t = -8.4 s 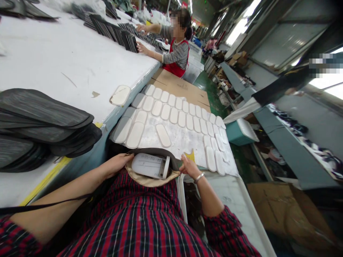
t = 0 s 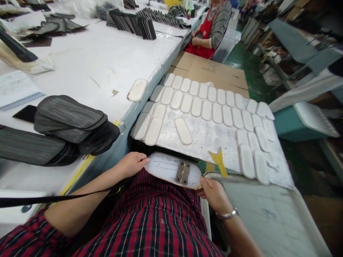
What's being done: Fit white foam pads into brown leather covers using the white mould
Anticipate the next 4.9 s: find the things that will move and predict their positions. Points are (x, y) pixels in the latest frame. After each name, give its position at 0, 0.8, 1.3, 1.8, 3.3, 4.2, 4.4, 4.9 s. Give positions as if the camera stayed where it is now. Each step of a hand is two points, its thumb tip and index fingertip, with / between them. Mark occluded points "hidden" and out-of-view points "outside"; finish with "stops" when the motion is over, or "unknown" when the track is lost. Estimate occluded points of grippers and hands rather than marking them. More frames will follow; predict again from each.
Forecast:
right hand: (201, 178)/(198, 188) (196, 185)/(201, 190) (194, 185)/(199, 197) (192, 192)/(191, 190) (202, 178)/(203, 189) (199, 185)/(203, 191) (198, 182)/(206, 191) (204, 178)/(204, 187)

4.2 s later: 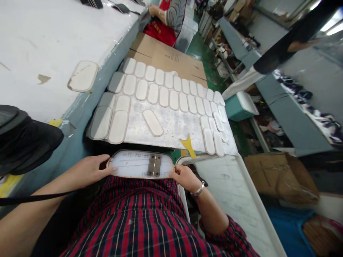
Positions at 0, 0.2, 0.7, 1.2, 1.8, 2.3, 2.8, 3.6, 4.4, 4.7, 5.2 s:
white hinged mould: (143, 165) (142, 165) (143, 164) (142, 165) (142, 163) (142, 166) (143, 165) (143, 168) (143, 168) (143, 168) (143, 157)
white oval foam pad: (153, 123) (153, 123) (153, 123) (153, 123) (153, 123) (153, 123) (153, 123) (151, 120) (142, 132) (146, 150) (145, 172)
left hand: (116, 167)/(105, 169) (116, 164)/(106, 169) (113, 162)/(105, 170) (117, 166)/(105, 177) (118, 166)/(106, 179) (117, 159)/(108, 165) (121, 155)/(114, 159) (115, 142)/(113, 146) (122, 123)/(122, 120) (127, 141)/(128, 134) (92, 157)/(111, 152)
right hand: (170, 173)/(175, 177) (169, 171)/(177, 176) (174, 165)/(175, 173) (169, 166)/(174, 179) (168, 172)/(170, 180) (167, 170)/(169, 185) (170, 164)/(172, 182) (150, 133)/(159, 121) (160, 148)/(158, 127) (162, 175)/(168, 139) (164, 180)/(163, 160)

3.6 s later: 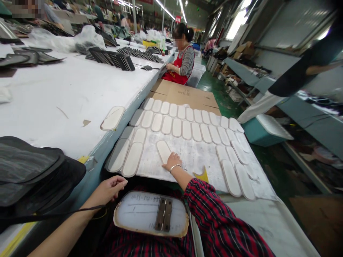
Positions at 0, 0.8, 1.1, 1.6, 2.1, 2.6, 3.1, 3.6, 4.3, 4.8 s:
white hinged mould: (151, 213) (151, 213) (151, 213) (153, 198) hidden hidden hidden hidden hidden hidden
brown leather cover: (150, 233) (150, 233) (150, 233) (151, 235) (151, 232) (150, 232) (150, 234) (148, 232) (151, 190) (151, 192)
white oval foam pad: (164, 152) (153, 176) (152, 208) (151, 233) (147, 224) (144, 225) (143, 228) (142, 227) (150, 216) (150, 220)
left hand: (127, 181)/(125, 183) (135, 165)/(137, 159) (137, 189)/(139, 179) (104, 201)/(122, 192) (127, 215)/(128, 197) (126, 214)/(126, 196) (125, 216)/(125, 197) (128, 225)/(128, 201) (158, 246)/(176, 221) (158, 232)/(175, 221)
right hand: (162, 166)/(172, 152) (171, 194)/(170, 166) (171, 238)/(179, 185) (174, 245)/(174, 212) (162, 240)/(168, 206) (160, 239)/(165, 204) (159, 242)/(164, 210) (158, 239)/(163, 205) (212, 211)/(206, 190) (183, 234)/(188, 244)

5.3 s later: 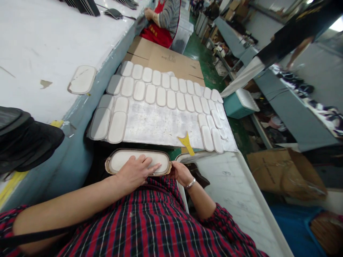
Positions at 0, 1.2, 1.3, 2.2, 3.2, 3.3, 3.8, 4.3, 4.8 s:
brown leather cover: (139, 150) (140, 174) (139, 175) (140, 174) (141, 175) (142, 175) (140, 176) (138, 150) (139, 152)
left hand: (147, 181)/(160, 166) (98, 150)/(102, 150) (101, 154)/(103, 157) (126, 155)/(130, 140) (136, 159)/(148, 151) (131, 159)/(143, 151) (114, 158)/(124, 149) (121, 163)/(128, 152) (143, 186)/(148, 176)
right hand: (172, 162)/(170, 167) (165, 161)/(169, 166) (166, 161)/(168, 166) (172, 145)/(164, 148) (149, 149)/(141, 153) (147, 149)/(138, 153) (122, 148)/(119, 153) (149, 149)/(144, 151) (161, 182)/(160, 175)

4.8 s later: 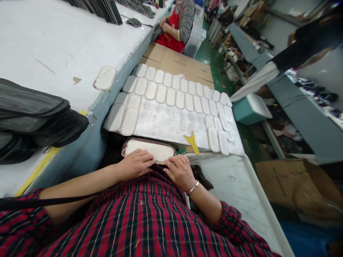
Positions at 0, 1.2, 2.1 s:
brown leather cover: (150, 141) (150, 142) (144, 163)
left hand: (151, 171)/(156, 163) (154, 163)/(152, 164) (132, 162)/(135, 154)
right hand: (168, 169)/(166, 163) (164, 163)/(166, 165) (159, 164)/(158, 146)

